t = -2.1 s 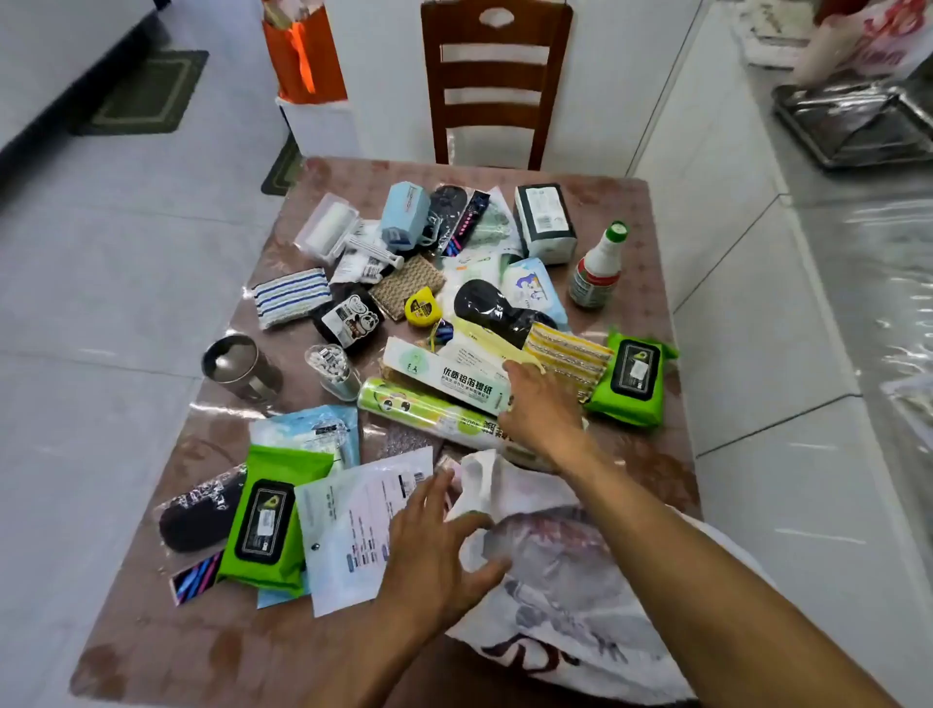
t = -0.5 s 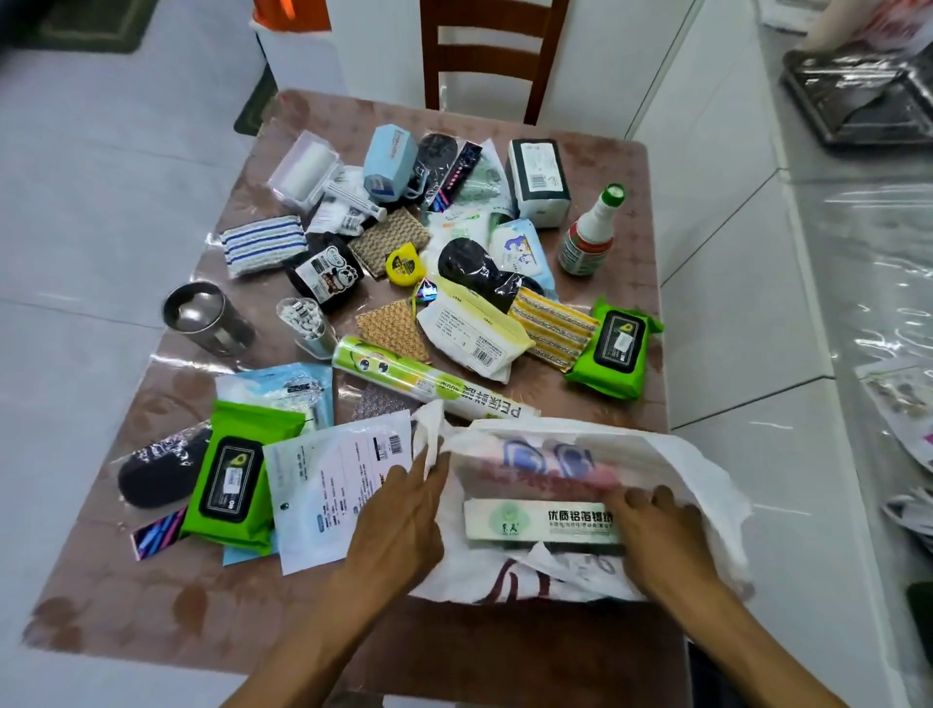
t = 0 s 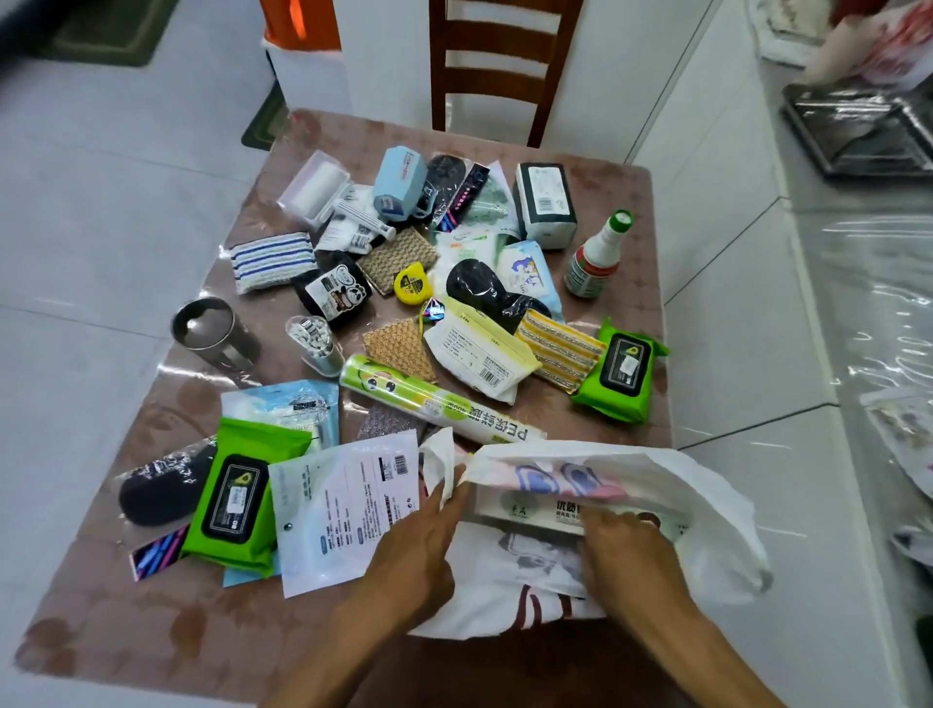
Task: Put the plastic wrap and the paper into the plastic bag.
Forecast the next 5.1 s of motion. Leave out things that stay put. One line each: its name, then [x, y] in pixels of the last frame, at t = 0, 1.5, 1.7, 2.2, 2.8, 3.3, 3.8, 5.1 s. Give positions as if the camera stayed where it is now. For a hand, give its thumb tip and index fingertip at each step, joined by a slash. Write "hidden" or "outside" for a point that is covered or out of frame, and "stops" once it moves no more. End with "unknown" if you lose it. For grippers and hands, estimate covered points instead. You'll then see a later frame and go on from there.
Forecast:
white plastic shopping bag: [583, 533] [573, 551] [559, 556] [559, 556] [559, 556] [558, 538] [545, 552] [541, 536]
long pale green foil box: [576, 514] [450, 510] stops
yellow-green plastic wrap roll: [442, 404] [550, 555] [454, 545] stops
flat white packet with pink item: [347, 508] [347, 508] [347, 508] [359, 496] [655, 418] [578, 536] [530, 514] [530, 514]
small clear pink box: [441, 453] [441, 453] [441, 453] [441, 453] [441, 453] [441, 453] [441, 453] [435, 377]
left hand: [437, 545]/[465, 460] [463, 583]/[491, 505] [352, 487]/[371, 457] [341, 462]/[324, 470] [493, 532]/[454, 447] [426, 536]/[430, 524] [450, 536]/[452, 502] [413, 528]/[429, 514]
right hand: [577, 559]/[572, 537] [574, 569]/[575, 540] [537, 519]/[528, 506] [569, 513]/[559, 508] [648, 427]/[649, 406] [581, 486]/[559, 456] [634, 487]/[627, 425] [424, 402]/[433, 345]

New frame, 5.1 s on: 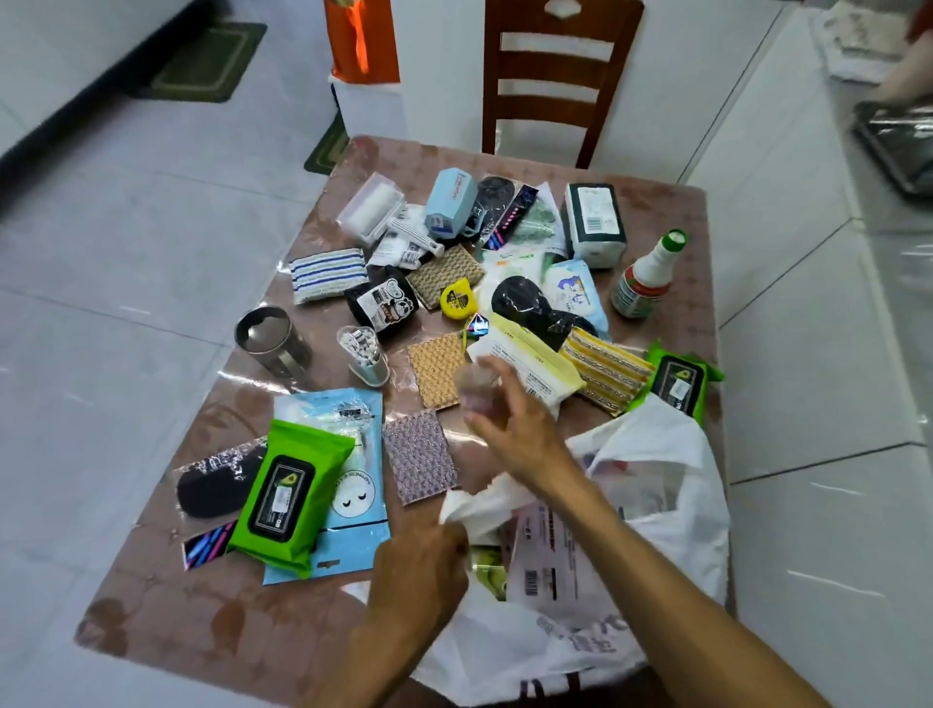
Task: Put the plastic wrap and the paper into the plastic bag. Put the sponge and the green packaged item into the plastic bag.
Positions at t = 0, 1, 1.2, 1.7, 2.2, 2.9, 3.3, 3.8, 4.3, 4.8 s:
white plastic shopping bag: [583, 562] [567, 529] [549, 534] [553, 542] [565, 520] [539, 528] [549, 524] [581, 518] [593, 529] [613, 529]
gray-purple sponge: [418, 455] [408, 449] [355, 385] [552, 481] [500, 487] [509, 466] stops
golden woven sponge: [437, 369] [437, 369] [437, 369] [437, 369] [437, 369] [450, 374] [447, 367] [599, 442] [583, 467] [583, 467]
left hand: [451, 542]/[467, 529] [413, 452]/[405, 462] [372, 413]/[365, 415] [447, 526]/[451, 490] [442, 479]/[451, 463] [445, 397]/[430, 399] [474, 388]/[430, 381] [561, 480]/[569, 468] [575, 463]/[587, 442] [483, 502]/[444, 479]
right hand: [468, 414]/[478, 358] [651, 530]/[642, 503] [614, 492]/[604, 451] [562, 501]/[537, 474] [529, 501]/[510, 454] [673, 552]/[646, 477] [683, 474]/[679, 428] [766, 447]/[722, 435] [834, 401]/[810, 411] [654, 391]/[667, 386]

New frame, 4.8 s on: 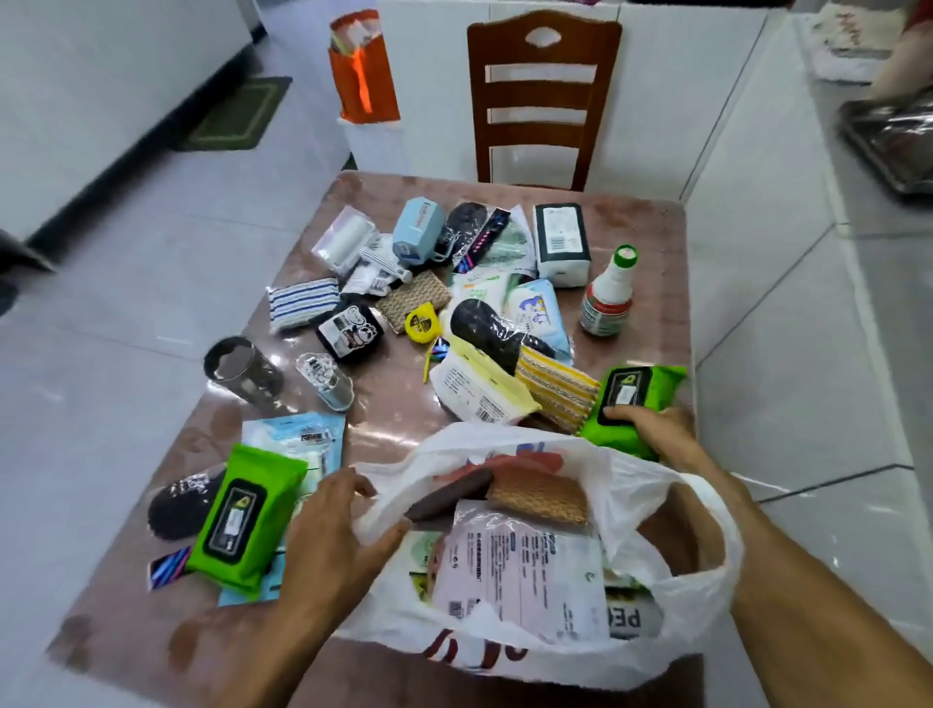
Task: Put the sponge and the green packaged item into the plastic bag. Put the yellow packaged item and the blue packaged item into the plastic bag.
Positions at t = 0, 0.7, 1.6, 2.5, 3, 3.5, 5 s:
white plastic shopping bag: [532, 558] [457, 562] [445, 577] [462, 555] [459, 581] [431, 564] [434, 585]
green wet wipes pack: [630, 404] [407, 554] [372, 583] stops
green wet wipes pack: [243, 518] [243, 518] [276, 449] [444, 593] stops
yellow striped sponge: [557, 388] [557, 388] [557, 388] [546, 375] [486, 487] [447, 493] [447, 493]
yellow and white wipes pack: [481, 385] [481, 385] [481, 385] [481, 385] [481, 385] [481, 385] [477, 363]
left hand: [400, 527]/[369, 502] [353, 501]/[361, 509] [317, 489]/[267, 377] [477, 514]/[487, 485] [455, 468]/[462, 432] [389, 452]/[415, 445] [401, 472]/[426, 458]
right hand: [602, 412]/[621, 406] [405, 588]/[429, 549] [484, 446]/[461, 457] [560, 396]/[566, 364] [530, 520]/[516, 491] [480, 362]/[482, 361] [472, 376]/[484, 369]

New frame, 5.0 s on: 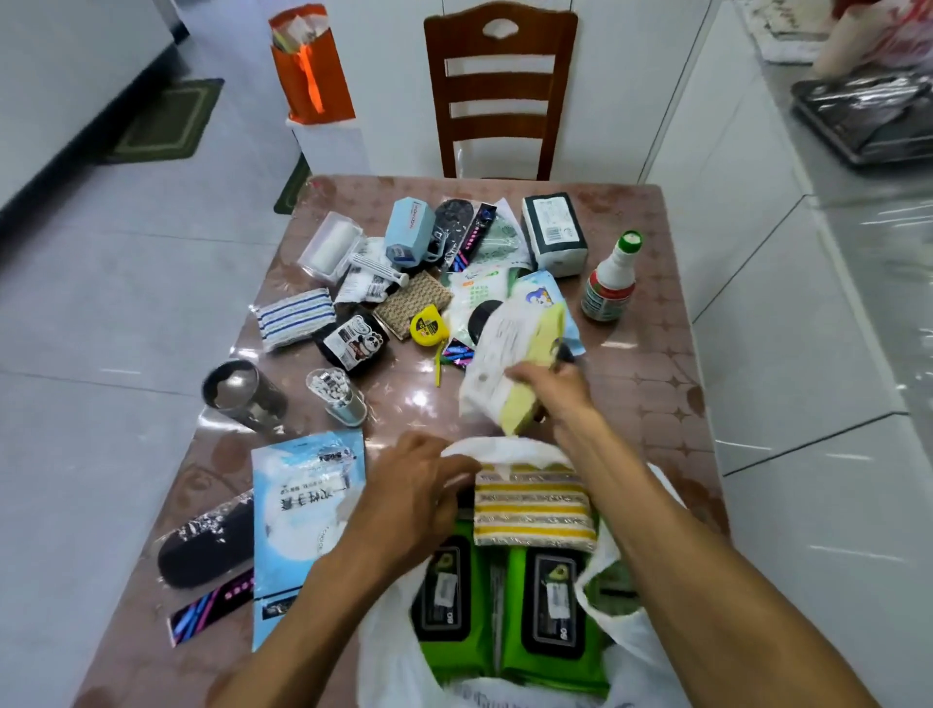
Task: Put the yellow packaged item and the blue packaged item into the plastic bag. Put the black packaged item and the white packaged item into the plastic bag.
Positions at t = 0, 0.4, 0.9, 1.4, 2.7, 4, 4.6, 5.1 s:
white plastic shopping bag: [518, 591] [529, 575] [535, 579] [544, 567] [544, 567] [544, 567] [544, 567] [505, 552]
yellow and white wipes pack: [512, 362] [563, 525] [623, 592] [595, 564] [570, 473] stops
blue disposable gloves packet: [303, 523] [303, 523] [303, 523] [303, 523] [355, 387] [552, 512] stops
packaged black eye mask: [208, 558] [208, 558] [208, 558] [208, 558] [208, 558] [251, 556] [522, 405] [485, 563]
left hand: [457, 482]/[480, 464] [497, 462]/[514, 416] [641, 622]/[647, 558] [639, 635]/[638, 542] [286, 473]/[264, 435] [251, 554]/[225, 542] [409, 464]/[386, 454] [355, 464]/[362, 450]
right hand: [505, 375]/[513, 367] [563, 559]/[581, 524] [664, 586]/[688, 514] [724, 492]/[720, 485] [394, 473]/[404, 386] [488, 543]/[464, 534] [524, 383]/[525, 368] [469, 493]/[441, 461]

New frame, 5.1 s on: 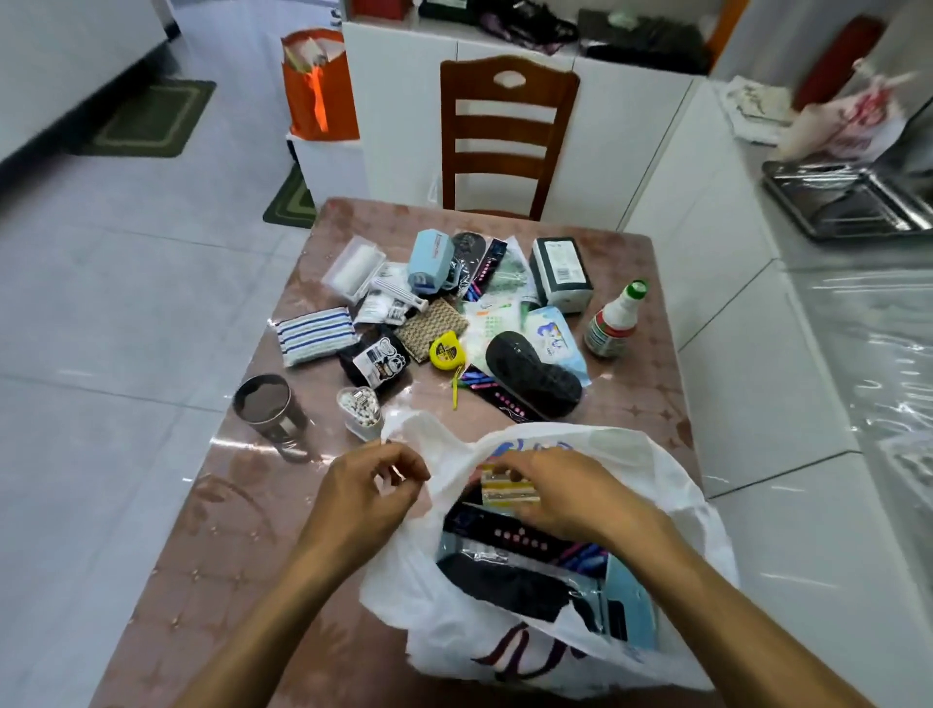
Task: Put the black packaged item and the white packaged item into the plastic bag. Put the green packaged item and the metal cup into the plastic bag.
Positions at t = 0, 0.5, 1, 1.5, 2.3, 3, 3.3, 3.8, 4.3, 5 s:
white plastic shopping bag: [547, 562] [535, 524] [557, 559] [544, 554] [548, 558] [553, 579] [557, 548] [563, 489] [547, 482] [589, 554]
packaged black eye mask: [528, 378] [527, 369] [577, 289] [535, 596] stops
blue and white wipes pack: [555, 342] [555, 342] [555, 342] [555, 342] [650, 371] [473, 552] stops
green and white flat packet: [493, 324] [493, 324] [493, 324] [493, 324] [493, 324] [493, 324] [493, 324] [493, 324] [552, 333] [557, 529]
left hand: [419, 478]/[431, 466] [432, 417]/[439, 403] [506, 490]/[491, 465] [463, 453]/[485, 439] [470, 442]/[498, 413] [479, 461]/[484, 415] [461, 430]/[465, 433] [508, 407]/[499, 408] [501, 399]/[490, 403] [538, 432]/[529, 412]
right hand: [518, 508]/[488, 478] [552, 393]/[564, 358] [600, 363]/[593, 330] [578, 409]/[566, 397] [701, 370]/[714, 380] [611, 477]/[615, 426] [628, 420]/[618, 425] [529, 356]/[532, 357] [572, 344]/[575, 337] [577, 587]/[597, 523]

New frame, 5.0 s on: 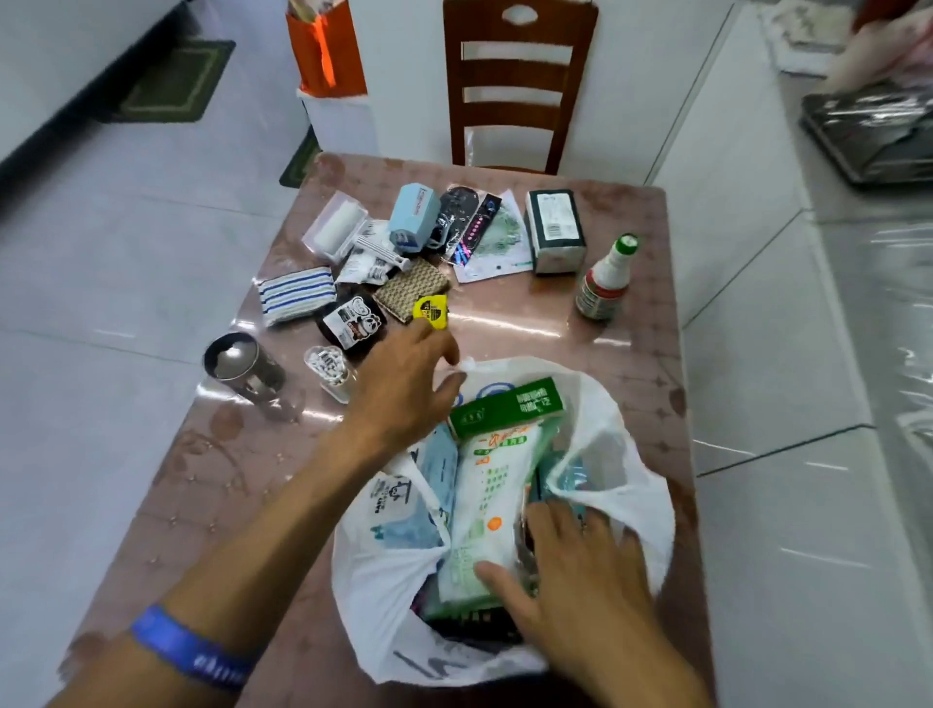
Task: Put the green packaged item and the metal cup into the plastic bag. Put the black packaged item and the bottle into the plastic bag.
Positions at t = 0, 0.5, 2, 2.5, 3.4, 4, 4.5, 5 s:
white plastic shopping bag: [496, 523] [520, 546] [526, 518] [513, 521] [513, 521] [513, 521] [507, 512] [519, 507]
green and white flat packet: [493, 496] [512, 502] stops
clear cotton swab container: [331, 371] [331, 371] [620, 520] [601, 546] stops
gray metallic cup: [243, 366] [243, 366] [243, 366] [243, 366] [366, 347] [614, 473] [640, 468] [629, 463]
left hand: [480, 395]/[473, 374] [464, 429]/[472, 415] [609, 546]/[631, 506] [421, 377]/[424, 365] [374, 342]/[372, 282] [615, 499]/[623, 436] [669, 513]/[644, 427] [566, 491]/[563, 419]
right hand: [498, 556]/[538, 492] [482, 413]/[482, 389] [716, 408]/[703, 391] [535, 340]/[535, 300] [409, 406]/[419, 293] [599, 502]/[614, 433] [685, 395]/[675, 421] [679, 377]/[694, 418]

